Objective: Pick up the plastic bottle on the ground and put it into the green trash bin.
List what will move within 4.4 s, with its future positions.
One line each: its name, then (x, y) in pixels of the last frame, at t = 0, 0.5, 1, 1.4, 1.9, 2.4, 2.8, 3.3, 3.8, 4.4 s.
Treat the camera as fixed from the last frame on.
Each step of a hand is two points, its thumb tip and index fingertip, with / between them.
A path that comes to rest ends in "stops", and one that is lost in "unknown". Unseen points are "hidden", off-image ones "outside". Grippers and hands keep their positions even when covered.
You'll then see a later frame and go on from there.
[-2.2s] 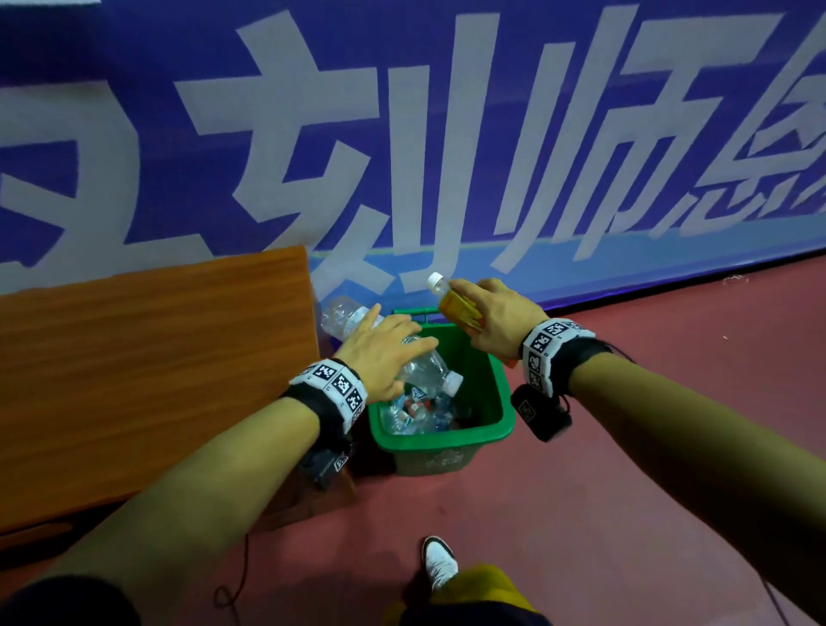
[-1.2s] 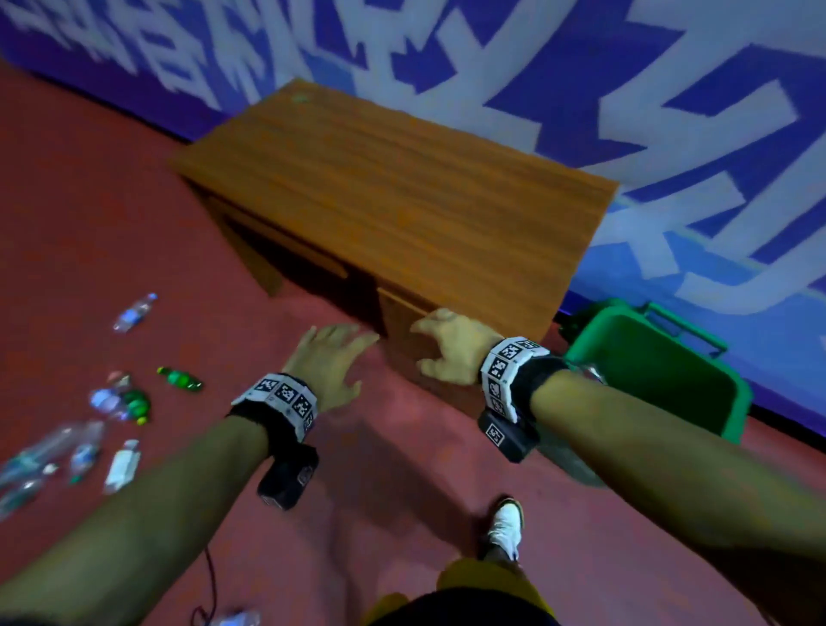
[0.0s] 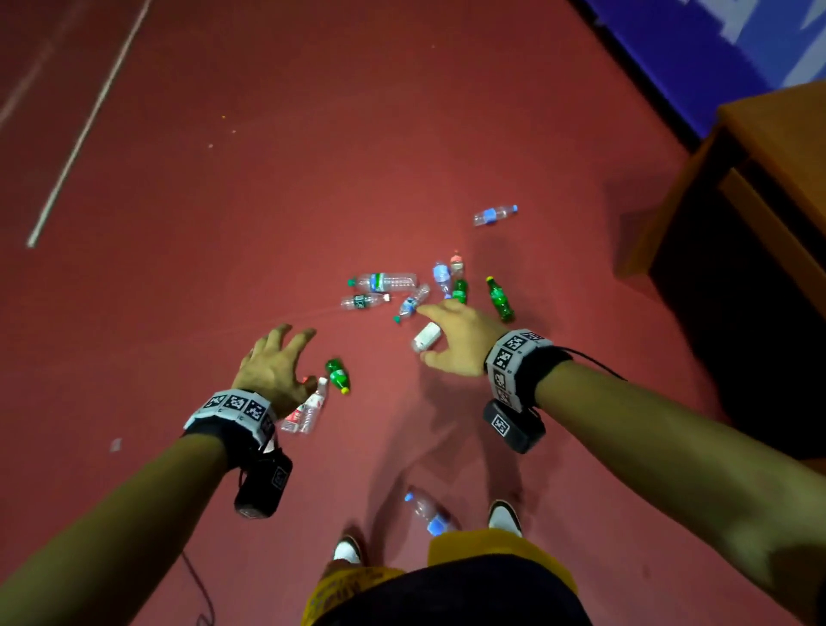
small clear bottle with yellow-white label: hidden (260, 447) (260, 447) (260, 447) (260, 447) (260, 447) (262, 449) (284, 422) (272, 408) (219, 344)
clear bottle with blue label and blue cap: (431, 516) (431, 516) (431, 516) (431, 516) (431, 516) (431, 516) (431, 516) (383, 427) (343, 424) (326, 372)
left hand: (319, 379)/(313, 326) (192, 378)/(208, 335) (139, 421)/(156, 385) (129, 423)/(151, 389) (181, 435)/(210, 422) (240, 450)/(261, 440) (262, 456)/(276, 446) (285, 433)/(288, 413) (278, 414)/(276, 405) (220, 357)/(226, 332)
right hand: (427, 354)/(424, 308) (271, 374)/(296, 336) (200, 418)/(221, 388) (186, 427)/(208, 397) (239, 441)/(257, 414) (273, 446)/(281, 426) (294, 445)/(301, 425) (344, 433)/(345, 408) (302, 423)/(311, 421) (234, 382)/(259, 353)

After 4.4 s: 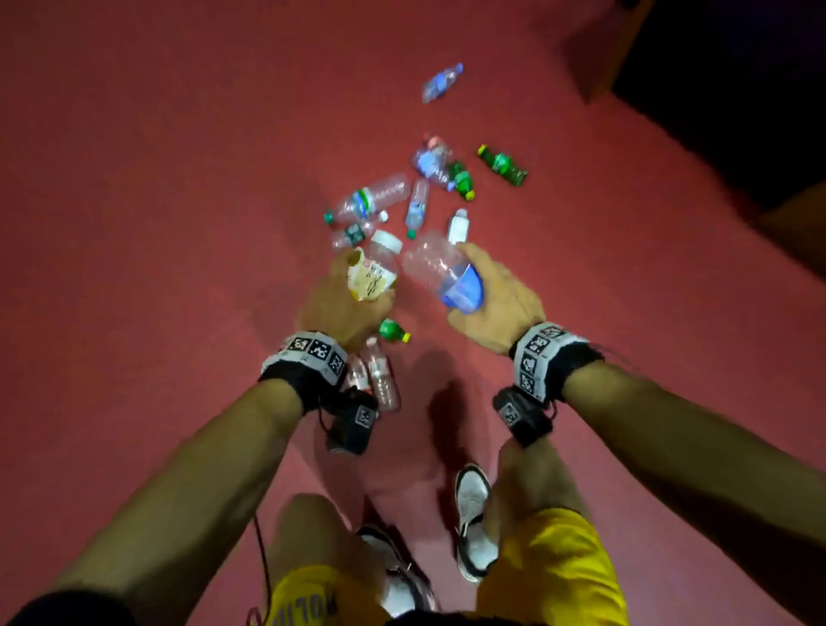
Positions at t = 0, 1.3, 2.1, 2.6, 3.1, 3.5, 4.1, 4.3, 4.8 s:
small clear bottle with yellow-white label: (369, 275) hidden outside outside outside outside outside outside hidden
clear bottle with blue label and blue cap: (458, 284) hidden outside outside outside outside outside outside hidden

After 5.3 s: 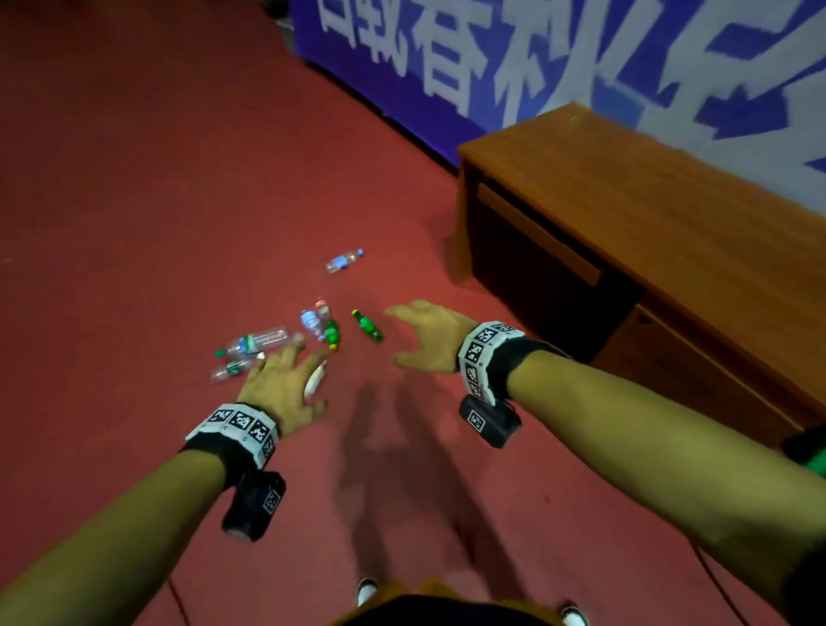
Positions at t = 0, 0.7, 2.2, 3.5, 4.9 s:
clear bottle with red label and red cap: hidden (178, 498) (178, 498) (168, 481) (45, 236)
clear bottle with white and red label and white cap: hidden (199, 490) (199, 490) (203, 460) (55, 328)
left hand: (321, 407)/(320, 349) (53, 363)/(46, 322) (103, 470)/(140, 448) (157, 489)/(182, 474) (16, 261)/(51, 198)
right hand: (389, 358)/(384, 310) (149, 330)/(153, 307) (141, 457)/(163, 432) (198, 472)/(207, 441) outside/(18, 289)

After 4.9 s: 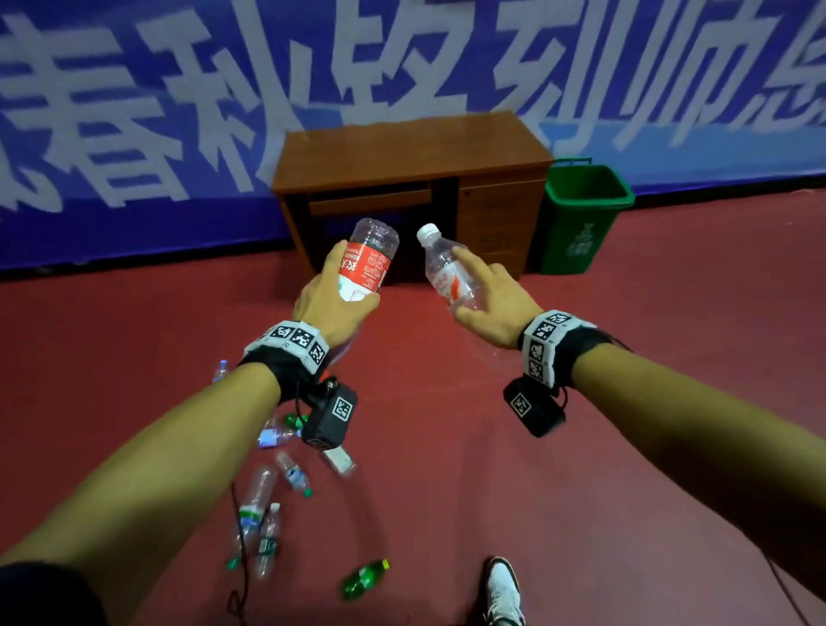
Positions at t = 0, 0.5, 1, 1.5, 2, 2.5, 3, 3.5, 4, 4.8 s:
clear bottle with red label and red cap: (360, 275) (468, 194) (495, 170) (530, 140) (577, 110) (598, 103) (606, 100) hidden hidden hidden
clear bottle with white and red label and white cap: (457, 285) (573, 199) (577, 152) (591, 122) (625, 101) (629, 89) (616, 99) (616, 99) hidden hidden
left hand: (376, 295)/(344, 242) (480, 214)/(461, 163) (497, 181)/(499, 144) (530, 145)/(550, 122) (575, 112)/(593, 99) (594, 100)/(613, 90) (596, 86)/(606, 71) (566, 105)/(559, 92) (533, 146)/(512, 129) (417, 343)/(371, 340)
right hand: (453, 307)/(457, 246) (574, 215)/(578, 160) (577, 164)/(577, 122) (589, 127)/(593, 97) (631, 100)/(628, 78) (636, 82)/(634, 67) (628, 72)/(628, 59) (597, 86)/(591, 80) (555, 115)/(538, 108) (435, 259)/(398, 248)

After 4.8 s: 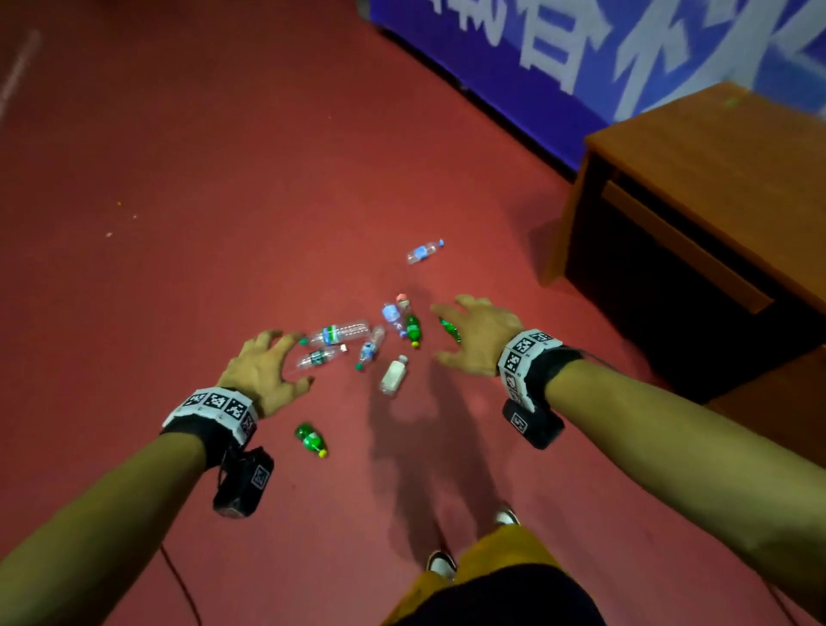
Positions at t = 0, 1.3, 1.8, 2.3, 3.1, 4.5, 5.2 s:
clear bottle with dark green label and white cap: (320, 358) (320, 358) (320, 358) (320, 358) (318, 364) (241, 257) (383, 215)
small green bottle with yellow cap: (311, 440) (311, 440) (311, 440) (311, 440) (309, 414) (225, 345) (335, 365)
left hand: (309, 381)/(298, 332) (259, 233)/(278, 224) (247, 299)/(273, 299) (296, 359)/(314, 354) (305, 377)/(325, 375) (227, 272)/(245, 269) (360, 246)/(392, 223)
right hand: (435, 353)/(433, 300) (288, 244)/(310, 245) (248, 345)/(267, 352) (282, 397)/(303, 387) (300, 409)/(318, 403) (199, 333)/(232, 299) (299, 349)/(348, 292)

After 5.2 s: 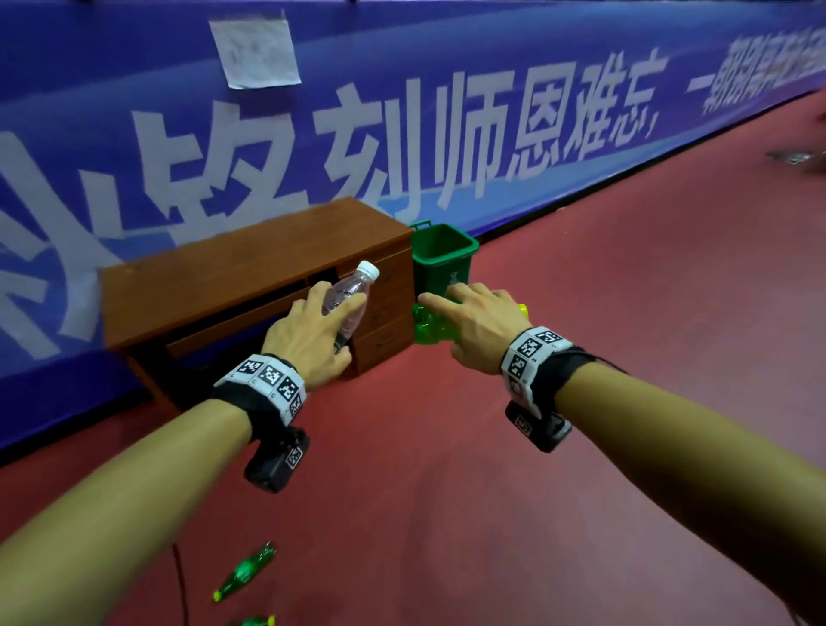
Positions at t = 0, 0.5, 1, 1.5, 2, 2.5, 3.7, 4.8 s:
clear bottle with dark green label and white cap: (341, 314) (396, 237) (425, 189) (424, 185) (429, 163) hidden hidden hidden
small green bottle with yellow cap: (462, 323) (473, 225) (488, 168) (471, 172) (451, 161) (453, 177) hidden hidden
left hand: (348, 354)/(357, 299) (402, 257)/(406, 221) (435, 196)/(428, 172) (431, 190)/(424, 174) (435, 169)/(425, 156) (418, 188)/(405, 181) (383, 345)/(357, 354) outside
right hand: (458, 342)/(426, 296) (475, 243)/(461, 208) (490, 181)/(486, 157) (473, 179)/(467, 160) (452, 161)/(451, 152) (438, 175)/(427, 170) (377, 307)/(344, 312) (178, 567)/(170, 544)

